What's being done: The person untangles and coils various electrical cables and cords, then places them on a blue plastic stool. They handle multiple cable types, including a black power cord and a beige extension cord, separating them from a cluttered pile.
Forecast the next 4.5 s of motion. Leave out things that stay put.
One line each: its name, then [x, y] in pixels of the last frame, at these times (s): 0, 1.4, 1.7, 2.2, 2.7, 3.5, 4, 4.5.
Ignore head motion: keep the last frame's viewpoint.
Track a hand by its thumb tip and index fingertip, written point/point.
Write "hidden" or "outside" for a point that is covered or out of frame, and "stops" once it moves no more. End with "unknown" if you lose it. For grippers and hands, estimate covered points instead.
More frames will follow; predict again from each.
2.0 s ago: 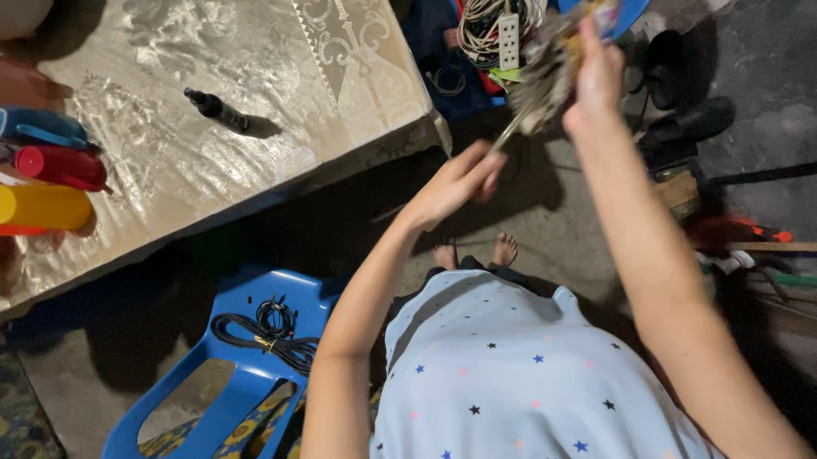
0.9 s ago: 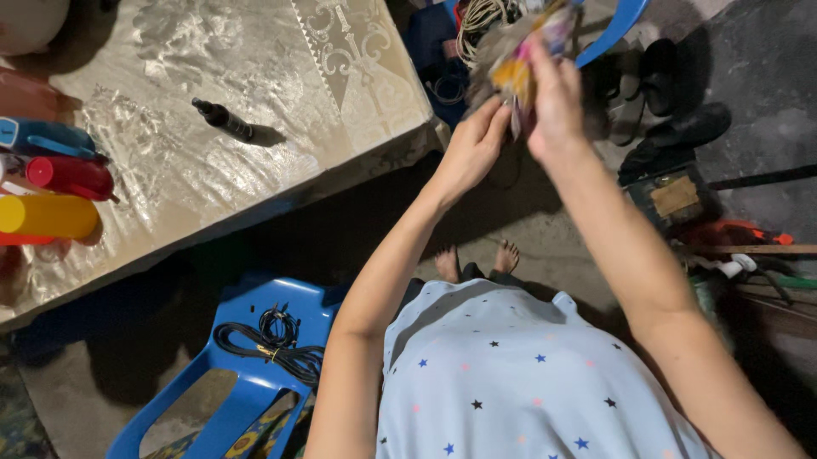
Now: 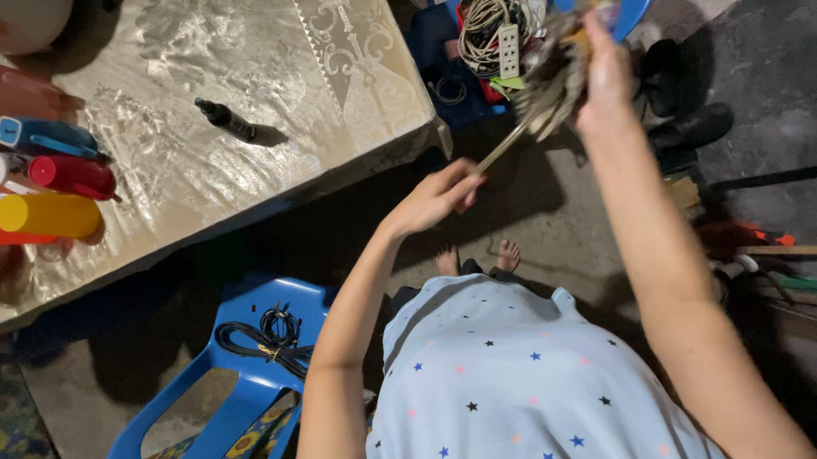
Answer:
gray-brown rag with colorful patches: [557, 74] [556, 140] [546, 145] [533, 110] [562, 101] [544, 125] [589, 100] [525, 109]
long tan-brown cord: [502, 148] [490, 89] [498, 101] [506, 158] [489, 183] [507, 169] [497, 178] [506, 132]
left hand: [477, 177]/[480, 186] [482, 97]/[487, 105] [495, 108]/[494, 100] [491, 183]/[487, 183] [446, 224]/[443, 237] [498, 184]/[492, 187] [441, 214]/[439, 230] [508, 137]/[508, 128]
right hand: [596, 16]/[574, 26] [550, 97]/[531, 102] [555, 115]/[540, 116] [545, 79]/[535, 83] [572, 72]/[564, 75] [561, 91]/[547, 92] [621, 60]/[601, 63] [557, 93]/[531, 93]

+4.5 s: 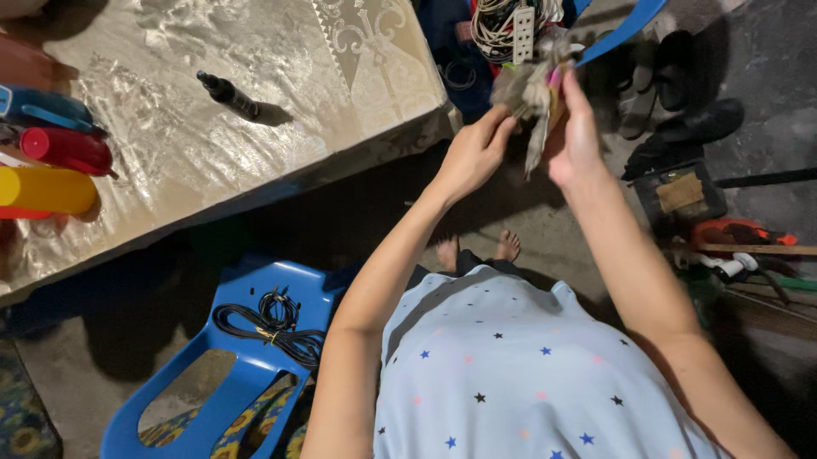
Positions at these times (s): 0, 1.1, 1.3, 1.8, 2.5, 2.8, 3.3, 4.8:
gray-brown rag with colorful patches: [534, 92] [537, 108] [523, 117] [514, 120] [530, 146] [537, 133] [561, 118] [532, 138]
long tan-brown cord: [513, 115] [509, 160] [498, 165] [498, 153] [501, 123] [512, 171] [525, 184] [504, 127]
left hand: [515, 119]/[515, 111] [497, 177]/[494, 182] [494, 178]/[485, 188] [504, 160]/[497, 162] [499, 138]/[501, 138] [508, 180]/[509, 184] [504, 208]/[501, 213] [501, 140]/[511, 144]
right hand: [568, 75]/[541, 75] [555, 71]/[537, 79] [541, 76]/[527, 84] [530, 75]/[517, 82] [552, 118]/[531, 120] [550, 96]/[528, 100] [575, 78]/[562, 92] [555, 105]/[533, 106]

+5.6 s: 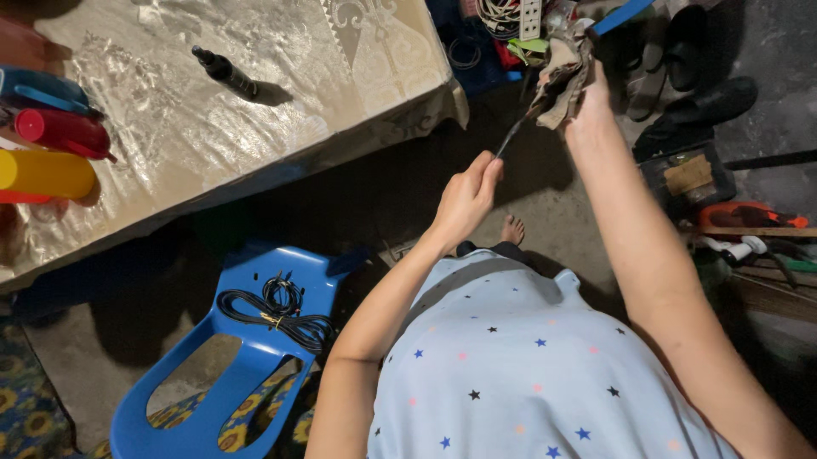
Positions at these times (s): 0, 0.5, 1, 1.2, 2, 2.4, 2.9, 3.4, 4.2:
gray-brown rag with colorful patches: [562, 74] [535, 89] [565, 69] [577, 57] [548, 69] [542, 77] [568, 60] [563, 134] [580, 51]
long tan-brown cord: [511, 136] [508, 137] [519, 138] [511, 136] [513, 126] [508, 138] [524, 120] [481, 99] [525, 130]
left hand: [497, 162]/[497, 177] [490, 145]/[494, 162] [496, 162]/[494, 175] [472, 174]/[471, 188] [496, 145]/[498, 150] [493, 157]/[493, 171] [509, 141]/[505, 155] [474, 111]/[490, 108] [497, 160]/[498, 164]
right hand: [587, 47]/[563, 50] [563, 40]/[537, 46] [591, 31]/[567, 37] [606, 15]/[581, 21] [579, 20]/[557, 35] [564, 28]/[548, 34] [584, 24]/[568, 34] [589, 102]/[559, 104] [599, 10]/[581, 17]

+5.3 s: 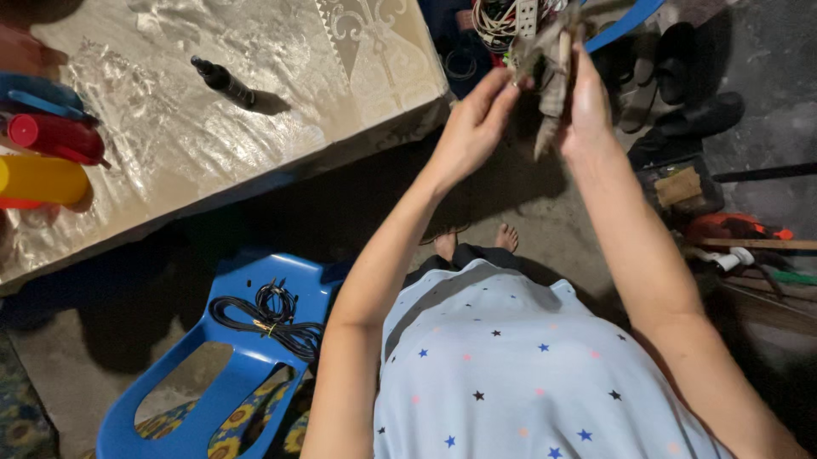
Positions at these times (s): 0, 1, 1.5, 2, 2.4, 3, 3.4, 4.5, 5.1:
gray-brown rag with colorful patches: [549, 74] [603, 49] [539, 95] [586, 56] [531, 86] [581, 65] [559, 73] [556, 58] [533, 68]
long tan-brown cord: [517, 80] [508, 140] [512, 127] [515, 140] [518, 125] [526, 145] [514, 155] [514, 144] [511, 105]
left hand: [514, 93]/[522, 82] [455, 184]/[459, 208] [511, 137]/[511, 138] [470, 179]/[472, 195] [516, 132]/[520, 136] [492, 187]/[492, 193] [491, 188]/[491, 195] [487, 182]/[491, 189] [517, 116]/[521, 119]
right hand: [573, 36]/[552, 59] [633, 7]/[609, 10] [568, 39]/[546, 44] [617, 20]/[593, 36] [562, 45]/[535, 52] [595, 26]/[588, 41] [590, 28]/[571, 38] [583, 25]/[557, 42] [554, 36]/[538, 41]

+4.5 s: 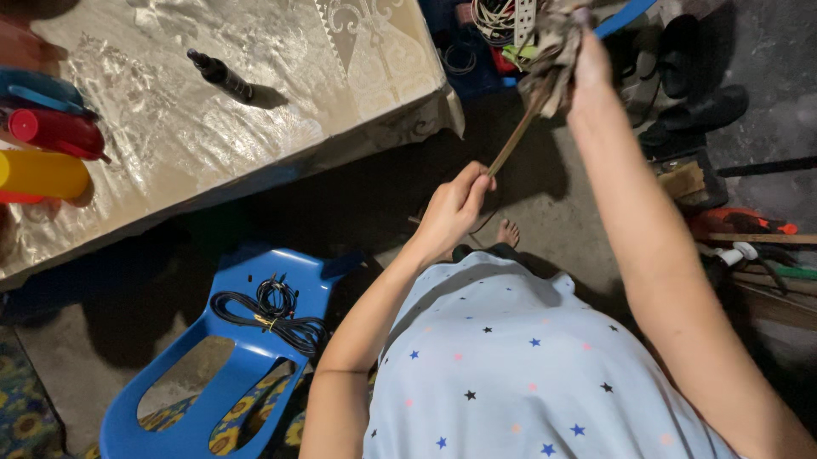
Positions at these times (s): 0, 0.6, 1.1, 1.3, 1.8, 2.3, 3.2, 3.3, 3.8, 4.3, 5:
gray-brown rag with colorful patches: [555, 56] [532, 66] [562, 70] [554, 72] [528, 77] [580, 57] [575, 53] [573, 56] [569, 66] [565, 57] [520, 69]
long tan-brown cord: [512, 142] [508, 102] [523, 134] [502, 148] [508, 118] [533, 140] [535, 137] [537, 146] [544, 124] [527, 124] [452, 92]
left hand: [484, 179]/[489, 186] [515, 113]/[519, 116] [505, 165]/[507, 167] [478, 181]/[482, 186] [504, 120]/[512, 127] [502, 173]/[506, 179] [511, 174]/[508, 179] [516, 174]/[513, 176] [524, 148]/[525, 158] [507, 151]/[508, 161] [441, 131]/[451, 143]
right hand: [582, 23]/[556, 41] [552, 33]/[536, 38] [590, 14]/[570, 23] [580, 21]/[566, 30] [551, 33]/[541, 34] [613, 7]/[593, 21] outside/[604, 10] [616, 1]/[603, 12] [605, 1]/[597, 18] [592, 2]/[580, 5] [527, 23]/[521, 28]

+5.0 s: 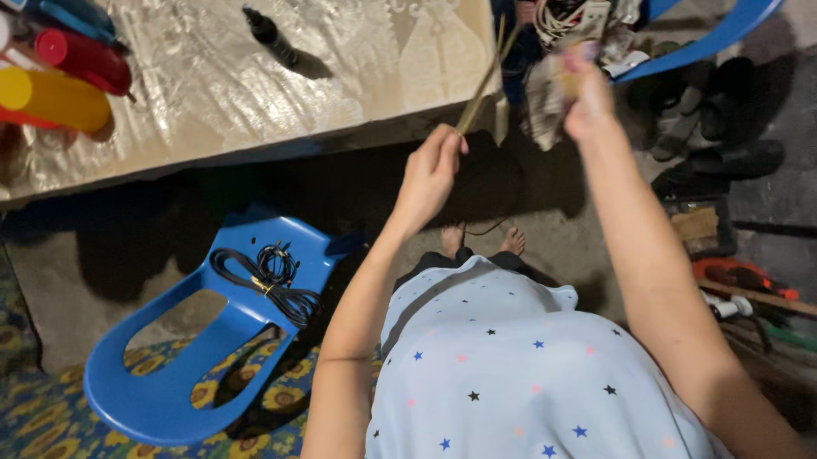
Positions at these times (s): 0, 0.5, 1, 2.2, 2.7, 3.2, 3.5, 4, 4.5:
gray-brown rag with colorful patches: [551, 94] [463, 63] [449, 55] stops
long tan-brown cord: [475, 102] [422, 76] [481, 92] [428, 147] [497, 118] [366, 71] [395, 67] [471, 142] [486, 131]
left hand: [454, 137]/[462, 152] [417, 108]/[432, 116] [470, 128]/[464, 136] [434, 80]/[443, 54] [463, 136]/[475, 160] [357, 52]/[368, 3] [429, 103]/[417, 64] [462, 138]/[481, 158] [463, 130]/[489, 137]
right hand: [571, 50]/[564, 53] [502, 25]/[495, 34] [475, 90]/[462, 108] [446, 190]/[457, 188] [529, 106]/[539, 102] [475, 174]/[471, 172] [478, 163]/[485, 161] [475, 127]/[463, 65] [496, 115]/[515, 110]

